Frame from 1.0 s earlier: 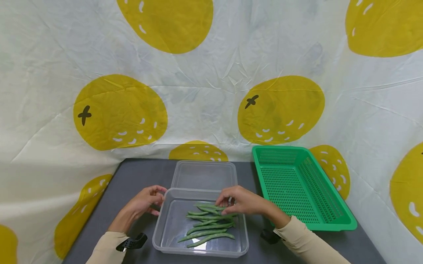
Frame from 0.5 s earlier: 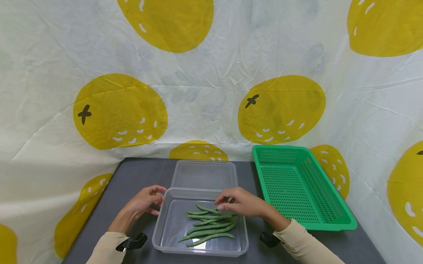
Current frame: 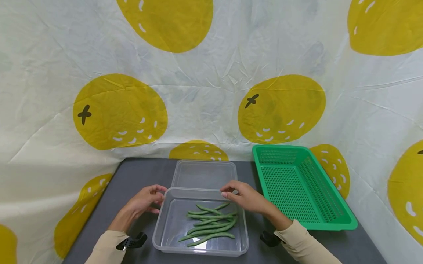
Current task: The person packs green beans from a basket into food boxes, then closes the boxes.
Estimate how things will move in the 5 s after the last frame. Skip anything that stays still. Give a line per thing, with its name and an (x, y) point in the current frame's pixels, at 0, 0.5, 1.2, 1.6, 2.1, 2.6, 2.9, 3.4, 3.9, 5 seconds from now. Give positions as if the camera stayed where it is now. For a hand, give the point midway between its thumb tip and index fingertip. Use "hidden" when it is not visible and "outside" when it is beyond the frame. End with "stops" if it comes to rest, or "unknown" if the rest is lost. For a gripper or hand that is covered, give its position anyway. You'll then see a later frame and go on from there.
translucent plastic lid: (204, 176) (204, 176) (204, 176) (204, 175) (204, 174) (204, 166) (204, 165) (203, 161) (205, 169) (203, 199)
left hand: (169, 195) (173, 179) (175, 164) (176, 165) (174, 164) (172, 159) (170, 158) (167, 158) (171, 168) (166, 187)
right hand: (226, 194) (236, 170) (243, 163) (243, 166) (242, 164) (245, 159) (245, 159) (249, 159) (249, 166) (246, 188)

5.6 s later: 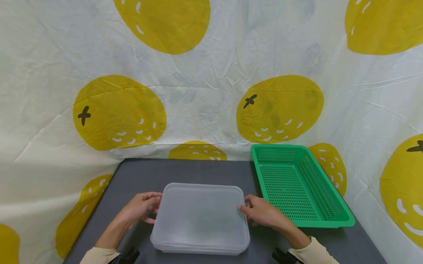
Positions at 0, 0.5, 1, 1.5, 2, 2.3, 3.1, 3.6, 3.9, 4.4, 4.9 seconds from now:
left hand: (165, 198) (166, 204) (169, 194) (169, 193) (167, 203) (166, 208) (170, 201) (199, 205) (199, 208) (198, 211) (205, 211)
right hand: (245, 206) (245, 201) (242, 195) (242, 192) (242, 198) (242, 200) (235, 198) (219, 205) (219, 205) (218, 206) (214, 208)

